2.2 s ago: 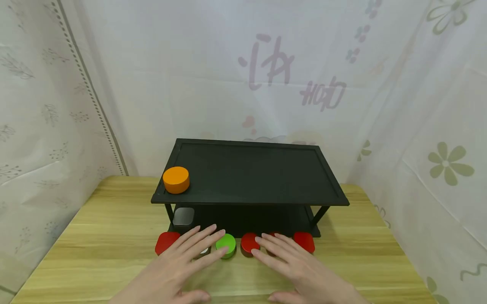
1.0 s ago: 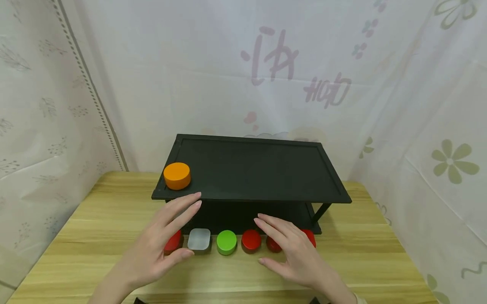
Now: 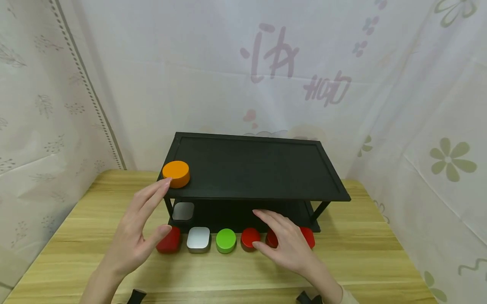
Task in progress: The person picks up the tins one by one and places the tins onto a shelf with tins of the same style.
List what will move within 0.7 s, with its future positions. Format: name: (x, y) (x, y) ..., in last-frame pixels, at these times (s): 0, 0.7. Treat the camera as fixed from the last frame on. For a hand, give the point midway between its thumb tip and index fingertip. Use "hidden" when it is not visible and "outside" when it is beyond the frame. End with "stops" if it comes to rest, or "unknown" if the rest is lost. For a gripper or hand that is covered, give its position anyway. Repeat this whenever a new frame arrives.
left hand: (163, 206) (144, 189)

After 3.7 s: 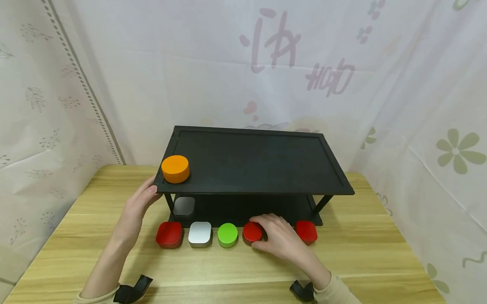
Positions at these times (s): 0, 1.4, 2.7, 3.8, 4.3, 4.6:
red round tin: (253, 234) (253, 229) (251, 218) (242, 188) (236, 178) (232, 174)
right hand: (245, 234) (244, 231) (243, 219) (233, 189) (227, 179) (223, 174)

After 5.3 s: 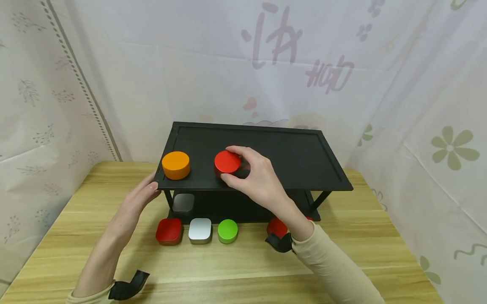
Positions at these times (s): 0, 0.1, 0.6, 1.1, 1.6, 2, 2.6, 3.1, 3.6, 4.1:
red round tin: (228, 165) (225, 164) (221, 165) stops
right hand: (217, 163) (216, 163) (211, 163) (209, 163) (210, 163) (216, 166) (226, 177) (235, 185) (240, 192) (244, 199)

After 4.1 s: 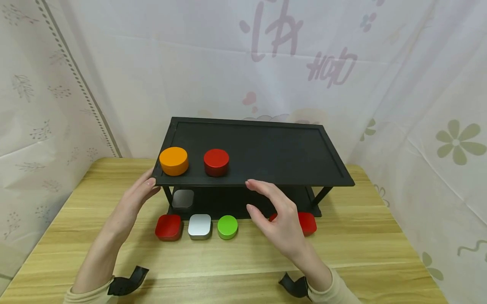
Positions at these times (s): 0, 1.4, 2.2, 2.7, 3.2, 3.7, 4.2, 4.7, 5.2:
right hand: (242, 196) (229, 208) (222, 213) (219, 218) (219, 223) (219, 225) stops

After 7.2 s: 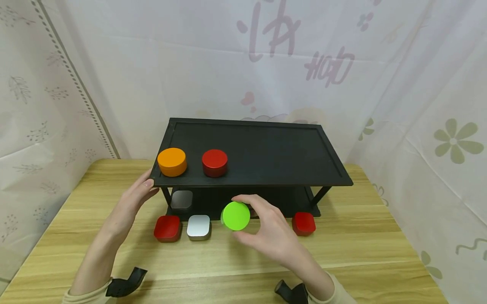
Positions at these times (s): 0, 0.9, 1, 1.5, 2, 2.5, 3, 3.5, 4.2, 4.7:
green round tin: (236, 216) (256, 188) (257, 185) (259, 175) (261, 163) stops
right hand: (226, 220) (247, 190) (247, 188) (250, 176) (251, 164) (250, 162) (249, 162) (249, 163) (249, 163) (255, 163)

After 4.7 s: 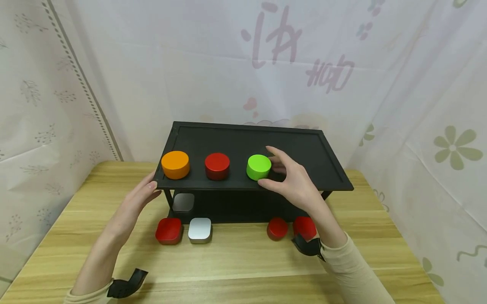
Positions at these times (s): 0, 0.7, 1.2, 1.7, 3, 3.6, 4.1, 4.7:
right hand: (256, 166) (268, 174) (274, 184) (282, 194) (276, 210) (274, 212) (272, 218) (270, 225)

